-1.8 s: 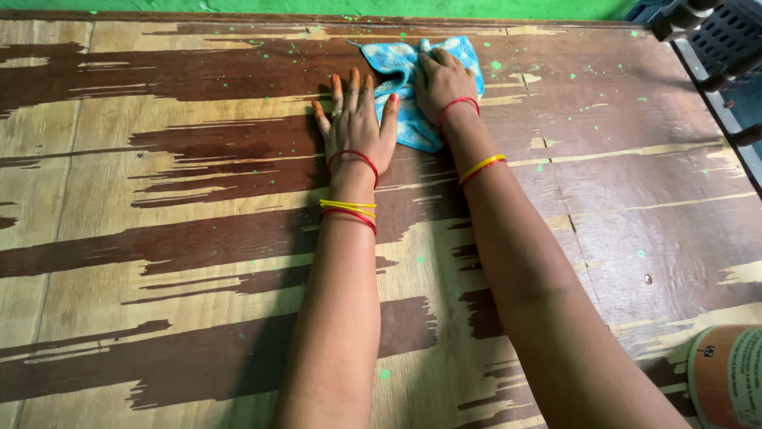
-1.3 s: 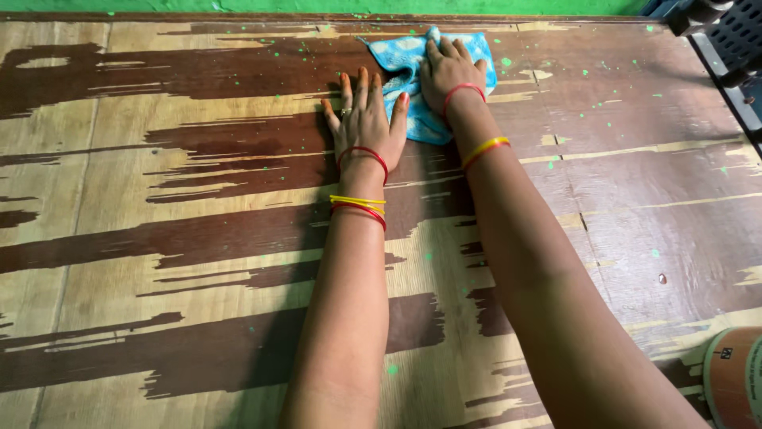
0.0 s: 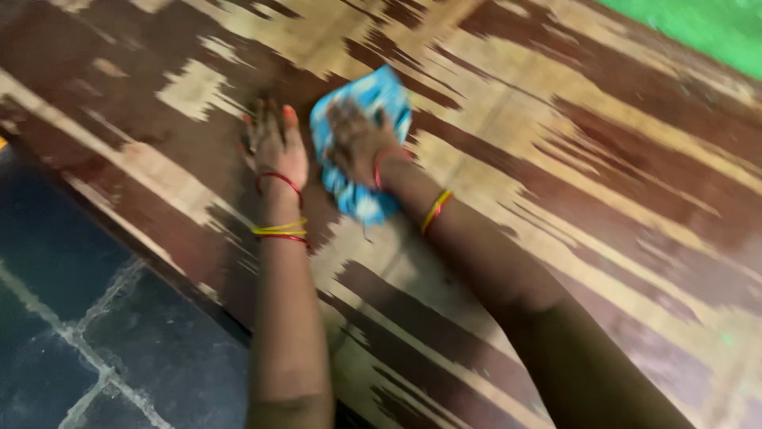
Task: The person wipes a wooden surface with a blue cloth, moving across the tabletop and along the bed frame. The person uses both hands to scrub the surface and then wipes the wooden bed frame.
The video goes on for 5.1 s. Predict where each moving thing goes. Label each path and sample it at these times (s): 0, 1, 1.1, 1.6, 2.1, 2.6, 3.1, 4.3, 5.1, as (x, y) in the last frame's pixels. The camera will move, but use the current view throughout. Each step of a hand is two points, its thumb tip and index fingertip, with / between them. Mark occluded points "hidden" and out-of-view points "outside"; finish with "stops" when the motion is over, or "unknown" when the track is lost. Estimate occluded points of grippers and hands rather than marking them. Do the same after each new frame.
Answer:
blue spotted cloth: (361, 141) (345, 176) (344, 166) (347, 158) (346, 171) (367, 156) (376, 147) (334, 132) (313, 131)
left hand: (288, 113)/(266, 101) (282, 116)/(276, 101) (283, 119)/(278, 104) (298, 119)/(282, 105) (309, 120)/(286, 106) (312, 120)/(286, 105) (311, 119)/(283, 103) (280, 110)/(271, 91) (261, 103)/(257, 92)
right hand: (331, 149)/(334, 108) (313, 195)/(300, 155) (308, 172)/(300, 129) (312, 147)/(313, 113) (321, 183)/(315, 144) (346, 149)/(374, 106) (350, 135)/(389, 95) (296, 146)/(307, 102) (274, 130)/(286, 95)

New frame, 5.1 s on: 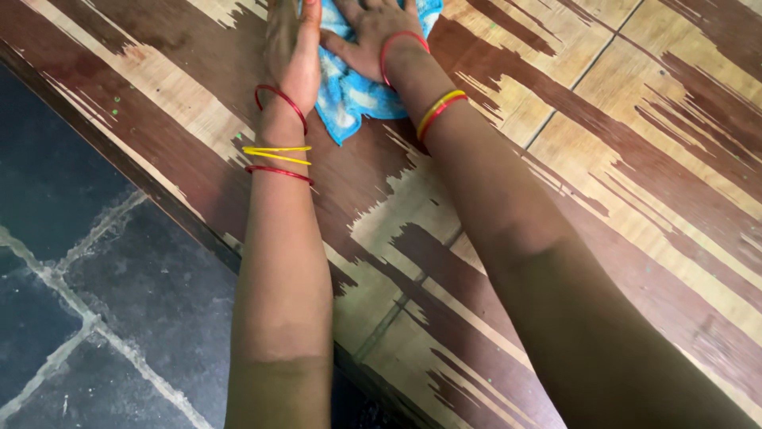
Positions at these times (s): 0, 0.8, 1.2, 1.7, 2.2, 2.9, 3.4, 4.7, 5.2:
blue spotted cloth: (367, 50) (367, 132) (374, 58) (337, 107) (455, 69) (265, 34) (236, 86) hidden hidden
left hand: outside (299, 4)/outside outside (308, 4)/outside (330, 21)/(297, 10) (169, 26)/(156, 5) (125, 43)/(113, 37) (387, 63)/(351, 36) (438, 100)/(417, 43)
right hand: (321, 41)/outside (351, 157)/(333, 94) (332, 63)/(338, 8) (304, 143)/(298, 104) (422, 51)/(438, 3) (216, 59)/(209, 16) (192, 136)/(171, 98) unknown

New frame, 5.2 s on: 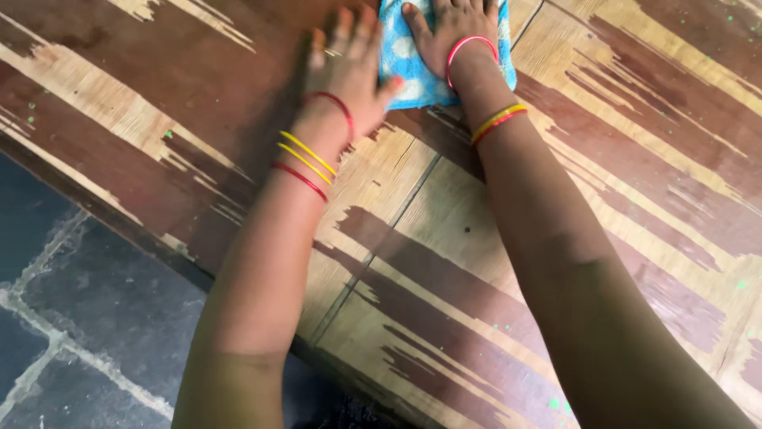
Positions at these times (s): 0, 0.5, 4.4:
left hand: (396, 76)/(369, 19) (396, 72)/(375, 18) (622, 73)/(581, 17)

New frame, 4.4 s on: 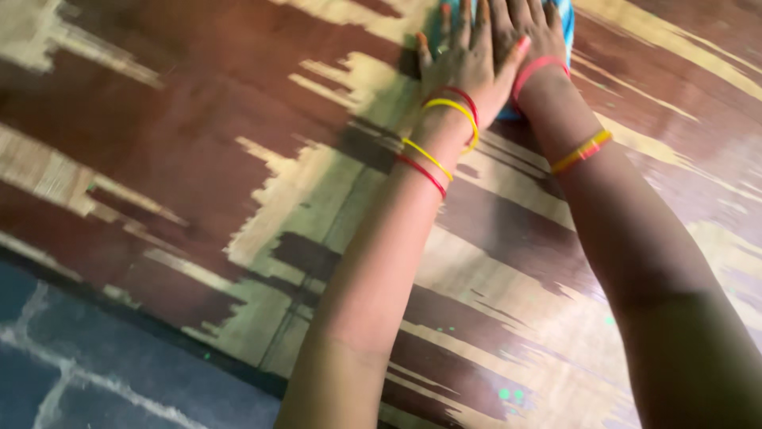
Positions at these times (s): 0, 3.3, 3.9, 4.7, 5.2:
blue spotted cloth: hidden (757, 60) outside outside outside
left hand: (528, 43)/outside outside/(752, 61) outside outside outside

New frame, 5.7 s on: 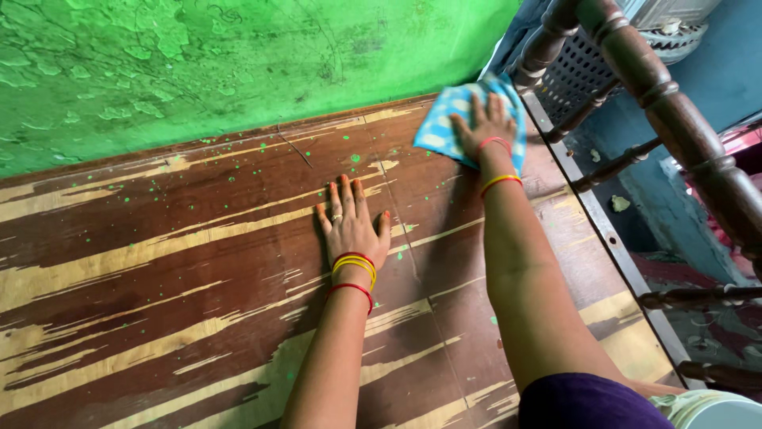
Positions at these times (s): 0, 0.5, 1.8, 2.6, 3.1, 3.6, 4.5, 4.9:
blue spotted cloth: (476, 124) (429, 155) (427, 160) (463, 157) (450, 167) (438, 190) (476, 191) (458, 203)
left hand: (386, 214)/(352, 179) (387, 213)/(353, 177) (380, 194)/(361, 164) (384, 196)/(363, 163) (383, 194)/(363, 165) (383, 201)/(371, 173) (396, 255)/(374, 219) (390, 256)/(371, 222)
right hand: (453, 114)/(477, 91) (386, 154)/(402, 128) (398, 179)/(409, 152) (426, 164)/(436, 143) (411, 179)/(424, 156) (391, 215)/(399, 182) (435, 189)/(458, 166) (430, 192)/(434, 187)

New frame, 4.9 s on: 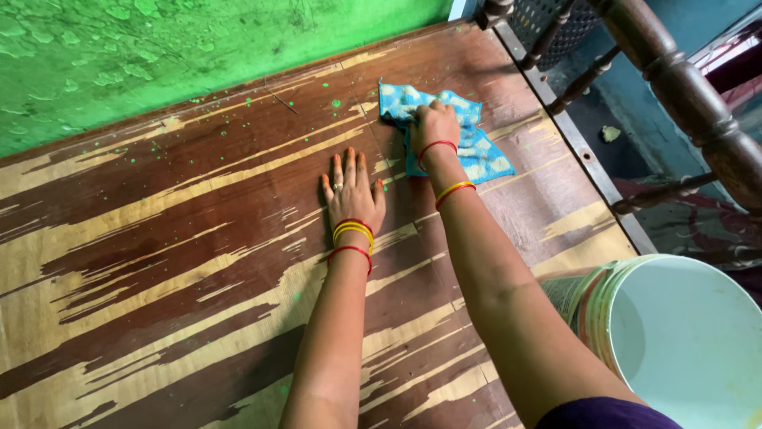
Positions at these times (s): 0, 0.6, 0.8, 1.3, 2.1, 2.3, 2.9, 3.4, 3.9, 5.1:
blue spotted cloth: (441, 131) (446, 133) (461, 126) (439, 125) (441, 125) (404, 162) (421, 174) (436, 175) (462, 115) (492, 108)
left hand: (379, 184)/(358, 153) (378, 183)/(358, 154) (377, 182)/(355, 152) (377, 184)/(355, 153) (374, 171)/(354, 148) (366, 170)/(348, 147) (364, 170)/(346, 147) (369, 169)/(348, 147) (397, 160)/(374, 131) (401, 153)/(378, 123)
right hand: (413, 124)/(416, 118) (432, 115)/(438, 110) (451, 110)/(456, 105) (413, 121)/(417, 114) (402, 135)/(420, 105) (380, 181)/(383, 149) (395, 188)/(400, 174) (407, 179)/(425, 154) (431, 98)/(451, 73) (480, 98)/(506, 84)

